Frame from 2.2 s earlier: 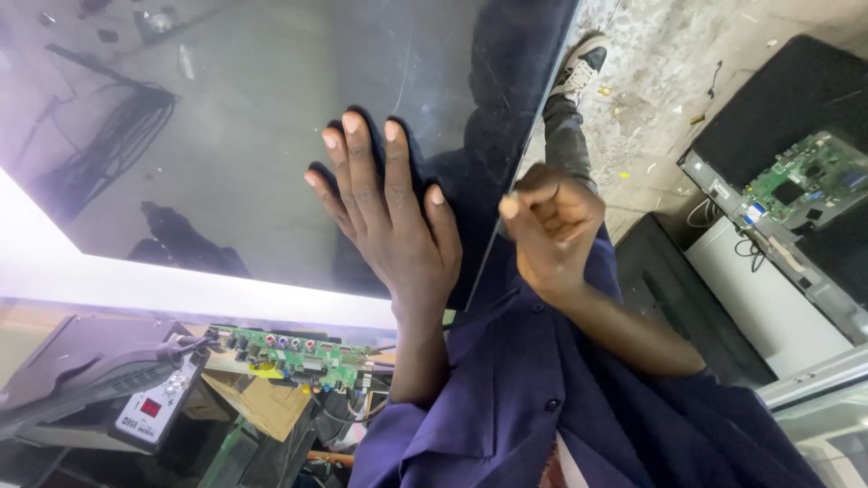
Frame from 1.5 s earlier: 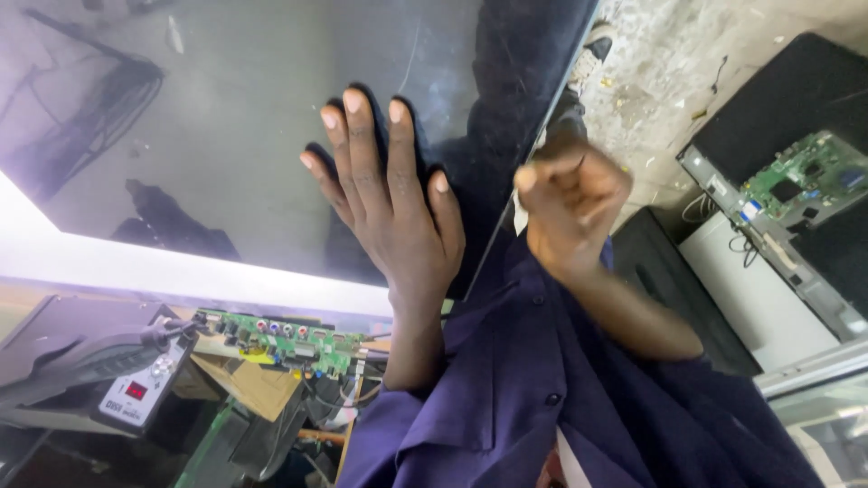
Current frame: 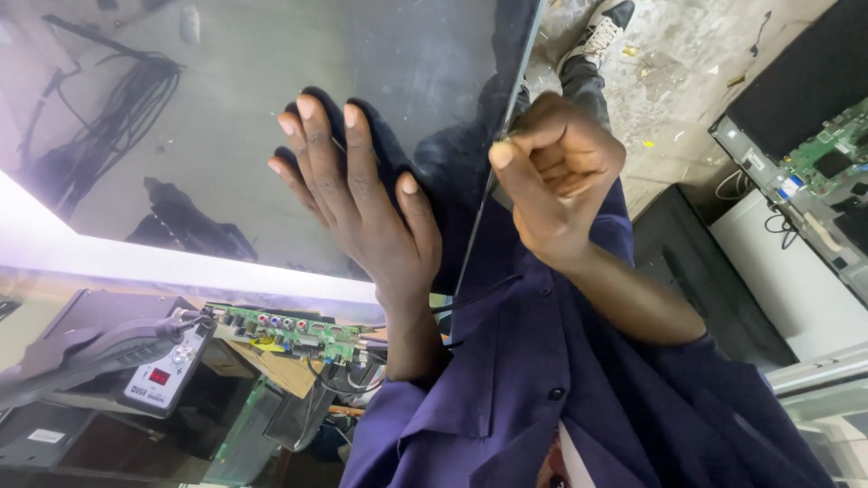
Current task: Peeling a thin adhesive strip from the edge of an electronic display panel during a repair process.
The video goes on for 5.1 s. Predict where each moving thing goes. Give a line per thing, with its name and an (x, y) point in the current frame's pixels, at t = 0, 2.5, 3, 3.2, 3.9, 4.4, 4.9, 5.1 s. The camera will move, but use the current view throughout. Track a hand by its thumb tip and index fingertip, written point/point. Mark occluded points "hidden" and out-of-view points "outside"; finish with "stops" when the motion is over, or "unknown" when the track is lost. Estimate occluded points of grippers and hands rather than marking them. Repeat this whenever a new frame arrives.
small white cotton wad: (503, 142) hidden hidden hidden outside (521, 163) (500, 176) (496, 178)
left hand: (401, 176)/(350, 111) (396, 168)/(365, 108) (364, 172)/(333, 101) (333, 174)/(294, 104) (382, 170)/(339, 91) (396, 167)/(357, 95) stops

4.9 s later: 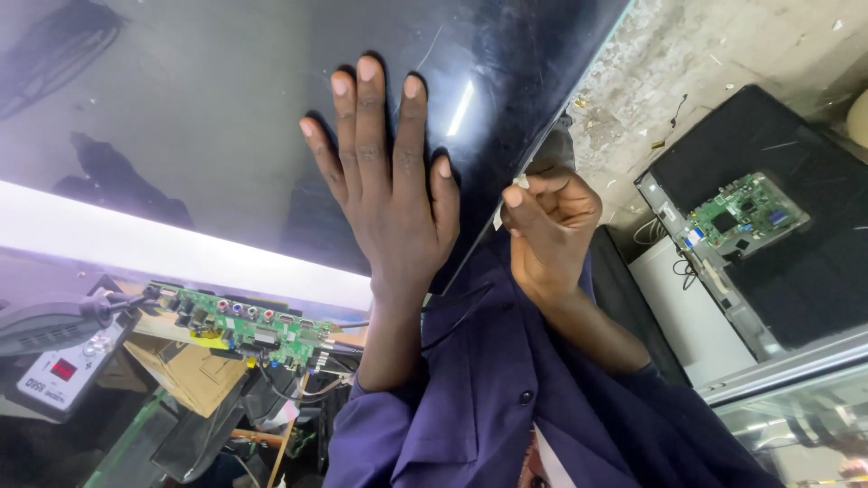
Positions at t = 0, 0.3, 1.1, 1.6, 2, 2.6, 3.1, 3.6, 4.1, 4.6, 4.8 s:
small white cotton wad: (519, 183) (519, 183) (514, 185) (531, 157) (512, 188) (509, 193) (526, 163) (534, 151) (514, 183) (508, 200) (534, 155)
right hand: (509, 189)/(525, 192) (507, 190)/(524, 193) (513, 183)/(519, 192) (528, 163)/(533, 180) (518, 183)/(527, 191) (518, 179)/(529, 191) (523, 168)/(528, 184) (535, 158)/(539, 174) (521, 176)/(527, 191) (516, 188)/(522, 201) (533, 162)/(537, 180)

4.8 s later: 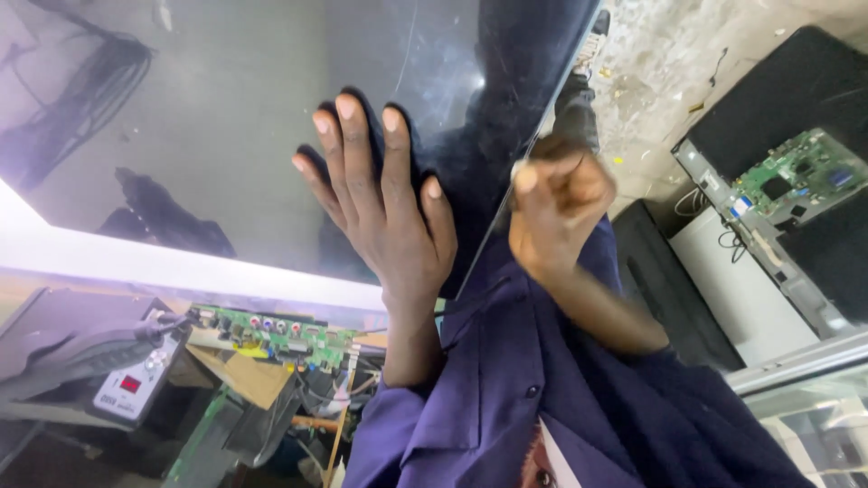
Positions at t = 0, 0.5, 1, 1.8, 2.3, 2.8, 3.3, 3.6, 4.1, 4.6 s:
small white cotton wad: (519, 169) (518, 157) (500, 205) (518, 168) (520, 159) (511, 189) (502, 215) (504, 206) (508, 195) (532, 153)
right hand: (517, 179)/(527, 194) (521, 167)/(528, 178) (509, 193)/(519, 209) (519, 176)/(526, 194) (523, 172)/(531, 183) (518, 181)/(526, 196) (507, 197)/(518, 213) (512, 194)/(521, 211) (513, 187)/(525, 203) (529, 168)/(541, 186)

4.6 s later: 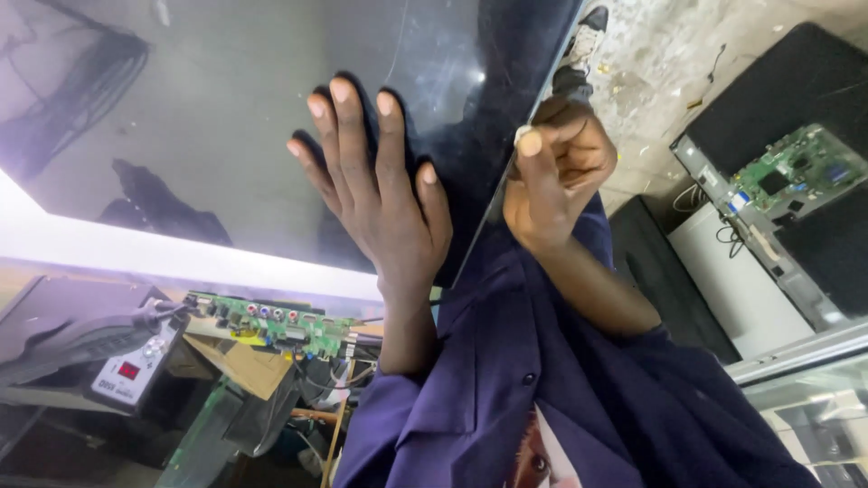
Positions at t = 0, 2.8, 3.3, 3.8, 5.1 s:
small white cotton wad: (523, 133) hidden hidden hidden (509, 180)
left hand: (425, 168)/(386, 99) (363, 149)/(332, 75) (375, 172)/(328, 90) (396, 199)/(340, 107) (412, 173)/(374, 100)

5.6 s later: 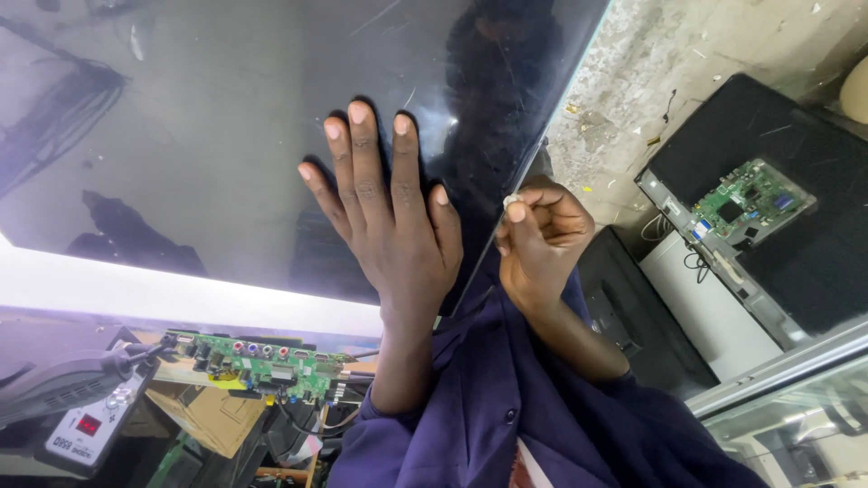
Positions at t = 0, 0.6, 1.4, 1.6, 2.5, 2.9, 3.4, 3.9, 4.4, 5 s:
small white cotton wad: (511, 201) (508, 204) (502, 217) (504, 219) (520, 181) (510, 206) (519, 181) (524, 163) (524, 170) (530, 157)
right hand: (512, 198)/(518, 205) (509, 198)/(517, 208) (503, 214)/(514, 223) (502, 222)/(514, 227) (516, 182)/(525, 196) (511, 197)/(518, 213) (518, 186)/(528, 196) (520, 179)/(528, 197) (518, 181)/(528, 197) (523, 174)/(530, 193)

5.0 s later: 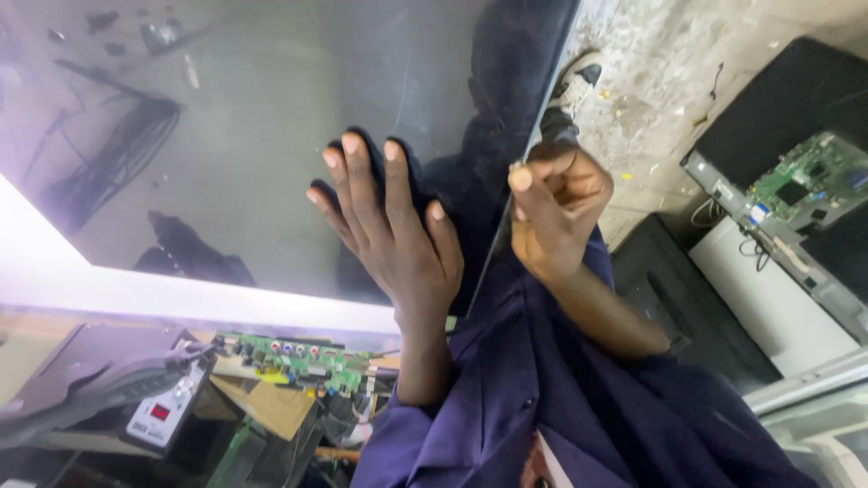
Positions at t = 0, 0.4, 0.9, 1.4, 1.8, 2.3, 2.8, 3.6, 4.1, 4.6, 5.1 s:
small white cotton wad: (518, 167) (504, 210) (515, 175) (508, 193) (516, 171) (512, 176) (502, 214) (516, 173) (511, 184) (499, 224) (514, 175)
right hand: (511, 184)/(522, 202) (505, 199)/(518, 216) (508, 187)/(521, 207) (504, 200)/(520, 215) (508, 183)/(521, 200) (506, 189)/(520, 205) (503, 205)/(517, 221) (509, 183)/(522, 202) (504, 195)/(519, 210) (498, 215)/(515, 232) (507, 186)/(521, 201)

